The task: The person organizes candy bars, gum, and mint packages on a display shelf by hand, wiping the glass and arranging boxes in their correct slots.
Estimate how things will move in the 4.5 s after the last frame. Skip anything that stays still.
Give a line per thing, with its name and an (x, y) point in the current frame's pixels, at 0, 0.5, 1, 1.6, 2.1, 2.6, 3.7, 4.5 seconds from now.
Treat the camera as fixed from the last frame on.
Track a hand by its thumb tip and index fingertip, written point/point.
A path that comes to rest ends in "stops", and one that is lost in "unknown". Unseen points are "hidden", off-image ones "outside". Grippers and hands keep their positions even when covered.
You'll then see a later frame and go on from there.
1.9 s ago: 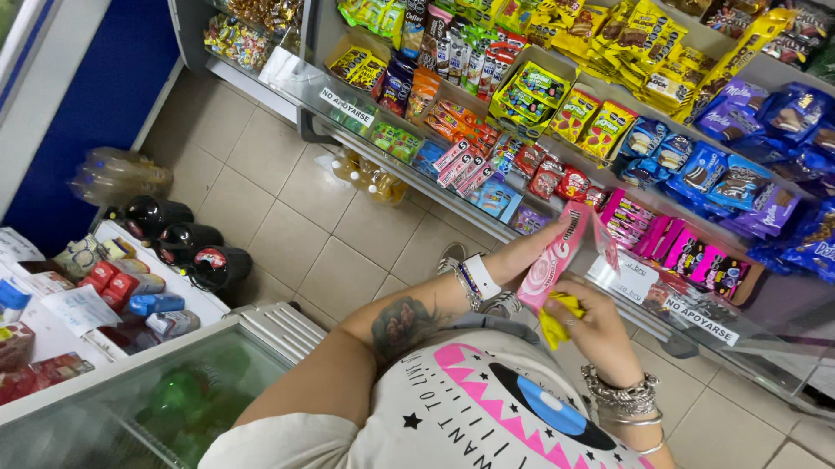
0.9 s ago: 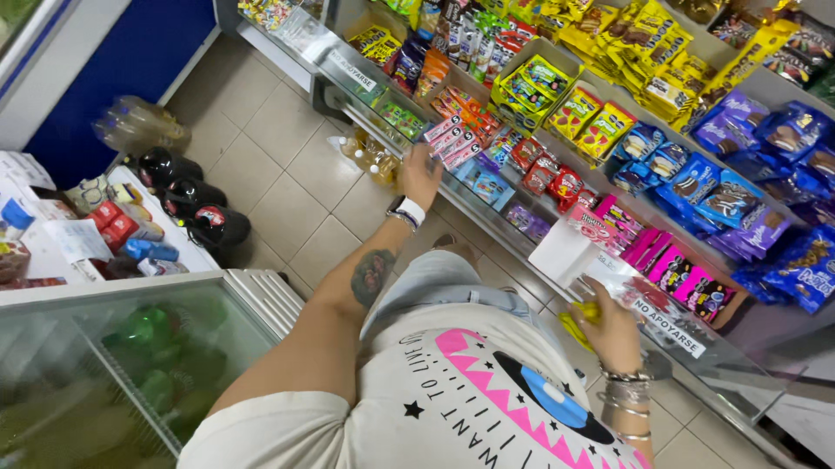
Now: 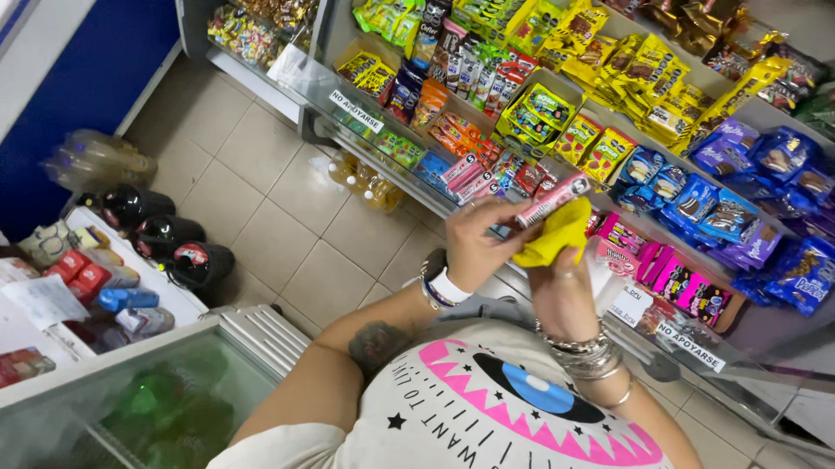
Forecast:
yellow cleaning cloth: (556, 234) (650, 278) (590, 337) (610, 339) (646, 310) (592, 234) (625, 335) (605, 319)
pink mint pack: (552, 201) (592, 283) (587, 281) (597, 268) stops
pink mint pack: (459, 169) (459, 169) (459, 169) (459, 169) (467, 167) (448, 154) (596, 294) (611, 282)
left hand: (538, 230)/(530, 202) (585, 296)/(591, 285) (587, 287)/(589, 275) (526, 222)/(523, 219) (444, 169)/(459, 160) (453, 161)/(448, 146) (580, 299)/(584, 287) (588, 275)/(593, 272)
right hand: (584, 239)/(545, 205) (639, 263)/(648, 255) (589, 348)/(594, 314) (602, 347)/(615, 311) (624, 293)/(637, 270) (573, 239)/(590, 207) (615, 322)/(627, 323) (598, 302)/(609, 301)

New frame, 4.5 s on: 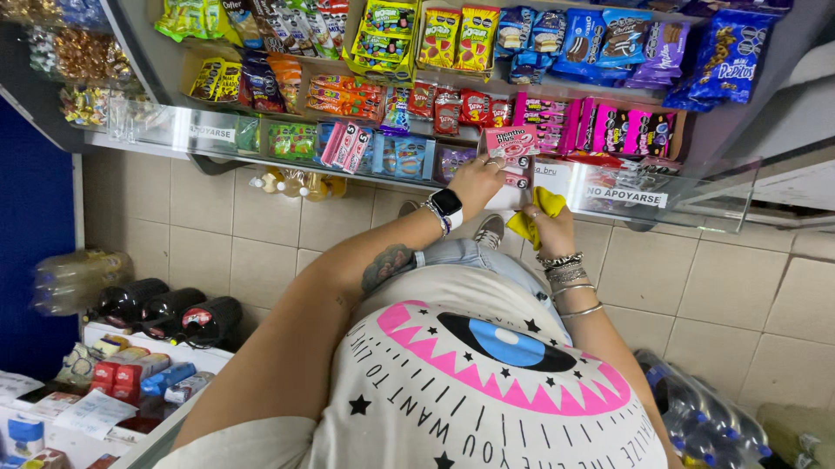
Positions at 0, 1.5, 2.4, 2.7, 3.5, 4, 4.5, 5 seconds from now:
yellow cleaning cloth: (536, 215) (508, 228) (422, 219) (378, 217) (511, 207) (573, 193) (515, 227) (518, 225)
bunch of pink mint packs: (350, 147) (351, 148) (355, 156) (353, 223) (464, 223) (499, 203) (504, 191) (516, 181)
left hand: (501, 180)/(502, 176) (347, 180)/(366, 124) (367, 185)/(369, 131) (367, 242)/(384, 216) (481, 248)/(502, 157) (500, 238)/(510, 186) (498, 195)/(510, 174) (508, 195)/(514, 177)
right hand: (520, 202)/(536, 193) (499, 235)/(511, 210) (405, 230)/(416, 213) (353, 224)/(369, 212) (470, 211)/(507, 185) (549, 197)/(561, 177) (532, 231)/(515, 216) (529, 231)/(515, 214)

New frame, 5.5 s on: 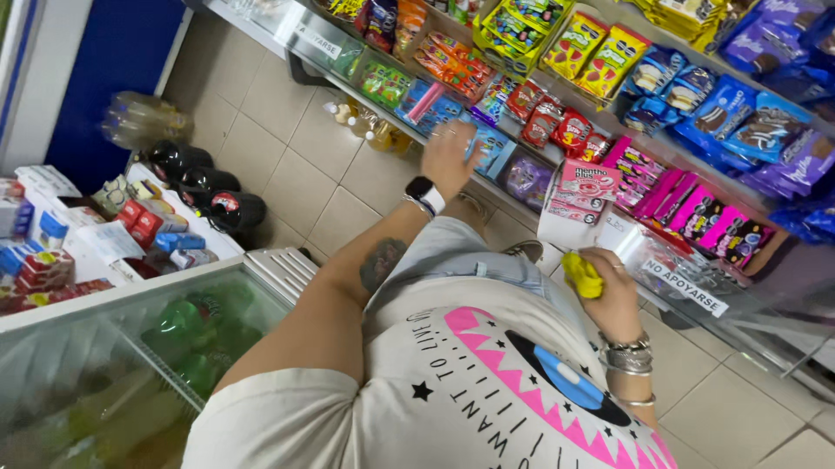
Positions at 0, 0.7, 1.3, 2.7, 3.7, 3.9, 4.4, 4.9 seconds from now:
pink Menthoplus display box: (575, 205) (575, 205) (575, 195) outside outside outside outside outside
yellow cleaning cloth: (582, 275) (577, 246) (574, 267) (614, 261) hidden hidden hidden (740, 311)
pink mint pack: (578, 201) (578, 201) (578, 201) outside outside hidden hidden hidden
bunch of pink mint packs: (571, 214) (571, 214) (571, 214) outside outside hidden hidden hidden
pink mint pack: (425, 102) (548, 200) (564, 226) outside outside hidden hidden hidden
left hand: (482, 140)/(475, 130) (530, 200)/(541, 188) (554, 219)/(558, 217) outside outside outside outside outside
right hand: (570, 279)/(578, 255) (546, 235)/(576, 219) (573, 274)/(574, 250) (614, 264)/(634, 241) unknown

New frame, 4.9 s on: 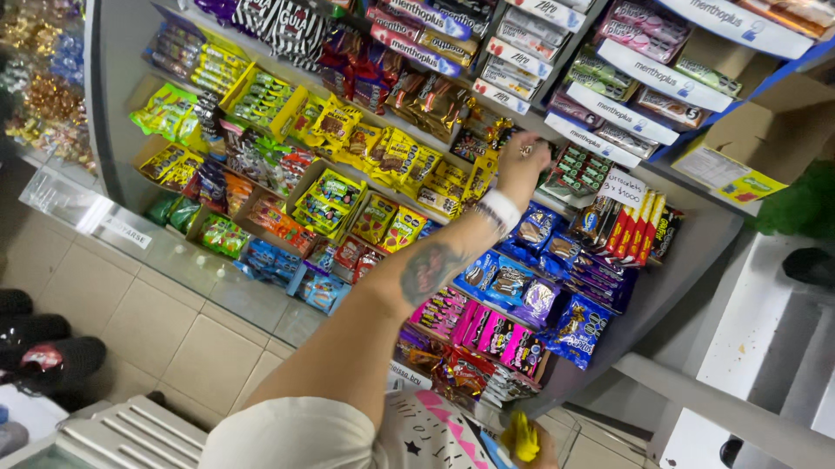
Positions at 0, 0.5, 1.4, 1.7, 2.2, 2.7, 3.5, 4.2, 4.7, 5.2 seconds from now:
yellow cleaning cloth: (523, 436) (404, 370) (213, 440) (178, 449) (391, 396) (199, 286) (197, 255) (98, 226) (328, 357) (390, 392)
left hand: (547, 152)/(540, 133) (393, 364)/(391, 358) (191, 427)/(204, 426) (143, 466)/(196, 463) (105, 447)/(140, 439) (133, 354)/(152, 353) (137, 359)/(142, 349) (66, 336)/(86, 329) (121, 329)/(120, 330) (145, 309)/(145, 315)
right hand: (501, 440)/(532, 422) (398, 389)/(408, 352) (213, 434)/(240, 417) outside/(202, 431) (386, 419)/(386, 390) (206, 310)/(183, 286) (189, 275)/(186, 251) (103, 253)/(83, 227) (315, 374)/(328, 352) (394, 410)/(403, 401)

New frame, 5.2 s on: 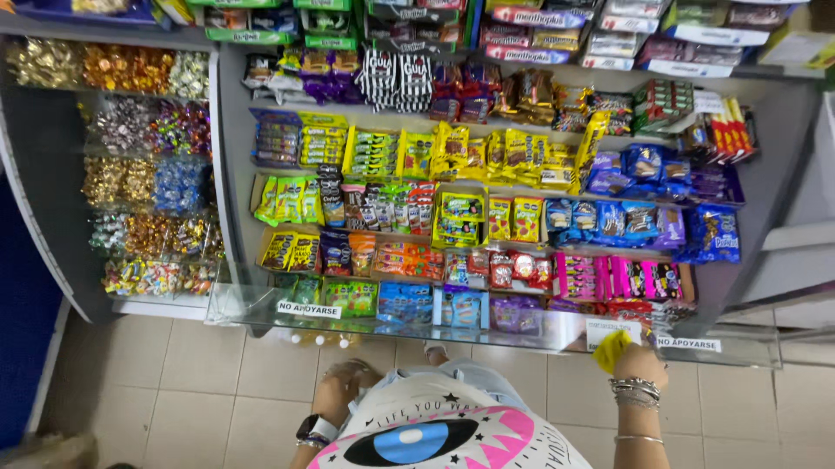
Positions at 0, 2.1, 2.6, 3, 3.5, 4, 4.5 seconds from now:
yellow cleaning cloth: (612, 349) hidden hidden hidden (458, 358) (441, 382) (461, 329)
green Menthoplus display box: hidden outside outside outside (522, 307) (485, 347) (488, 349)
right hand: (631, 359)/(628, 351) outside outside (595, 63)/(619, 50) (543, 349)/(541, 346) (511, 377)/(502, 372) (517, 368)/(515, 364)

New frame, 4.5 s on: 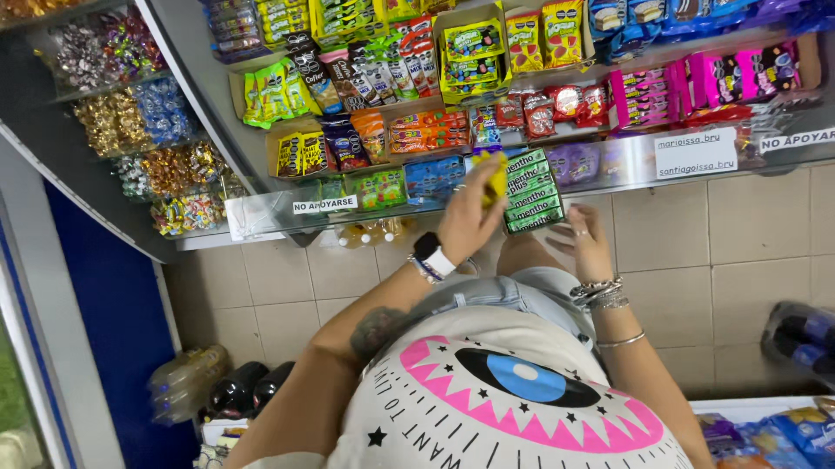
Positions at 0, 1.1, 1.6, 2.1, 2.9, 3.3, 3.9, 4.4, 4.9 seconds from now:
yellow cleaning cloth: (492, 176) (549, 195) (485, 186) (474, 187) (551, 158) (529, 175) (598, 245) (575, 243) (571, 243)
left hand: (504, 197)/(500, 167) (552, 232)/(571, 210) (481, 201)/(495, 199) (441, 168)/(469, 161) (515, 236)/(503, 158) (517, 238)/(507, 161) (530, 222)/(536, 163) (531, 227)/(544, 146) (539, 228)/(551, 137)
right hand: (572, 210)/(571, 209) (559, 214)/(549, 212) (558, 218)/(551, 219) (604, 208)/(598, 197) (540, 176)/(542, 154) (541, 186)/(530, 165) (579, 203)/(583, 211) (547, 221)/(554, 209) (550, 213)/(552, 204)

